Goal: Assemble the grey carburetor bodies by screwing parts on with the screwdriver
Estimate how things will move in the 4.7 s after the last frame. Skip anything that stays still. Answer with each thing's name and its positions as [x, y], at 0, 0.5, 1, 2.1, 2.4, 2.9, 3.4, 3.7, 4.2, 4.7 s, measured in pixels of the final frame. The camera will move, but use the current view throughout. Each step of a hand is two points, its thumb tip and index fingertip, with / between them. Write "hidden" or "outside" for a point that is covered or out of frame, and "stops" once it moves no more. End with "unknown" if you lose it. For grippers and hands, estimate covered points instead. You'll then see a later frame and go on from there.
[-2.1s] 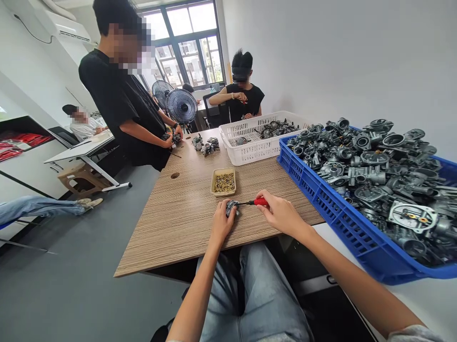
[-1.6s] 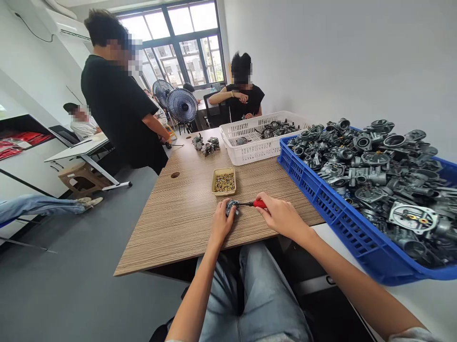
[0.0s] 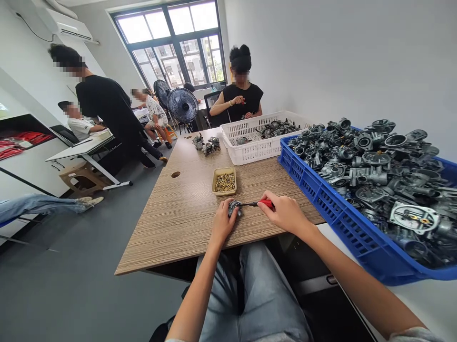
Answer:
red-handled screwdriver: [262, 203] [258, 208] [266, 206] [271, 196] [269, 193] [266, 190] [258, 200] [258, 200] [258, 201] [262, 199]
right hand: [260, 203]/[263, 204] [254, 209]/[258, 209] [261, 202]/[268, 207] [267, 193]/[272, 197] [267, 191]/[269, 192] [268, 191]/[266, 189] [260, 201]/[256, 198] [261, 202]/[257, 199] [261, 205]/[257, 203] [261, 199]/[264, 202]

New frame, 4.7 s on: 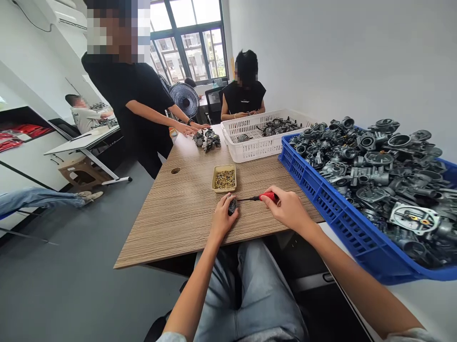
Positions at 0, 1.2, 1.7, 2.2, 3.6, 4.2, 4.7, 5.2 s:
red-handled screwdriver: [262, 197] [261, 199] [260, 200] [259, 201] [269, 188] [266, 197] stops
grey carburetor body: [232, 205] [232, 206] [232, 206] [232, 205] [232, 203] [226, 203] [221, 203] [227, 198]
left hand: [236, 208]/[237, 197] [236, 208]/[237, 196] [236, 208]/[236, 196] [236, 208]/[236, 196] [237, 209]/[231, 192] [232, 203]/[226, 197] [227, 203]/[223, 197] [231, 205]/[222, 192]
right hand: [261, 197]/[264, 200] [260, 202]/[262, 199] [262, 204]/[262, 196] [261, 204]/[261, 197] [269, 190]/[272, 189] [268, 199]/[270, 197] [227, 211]/[220, 188] [228, 203]/[223, 189]

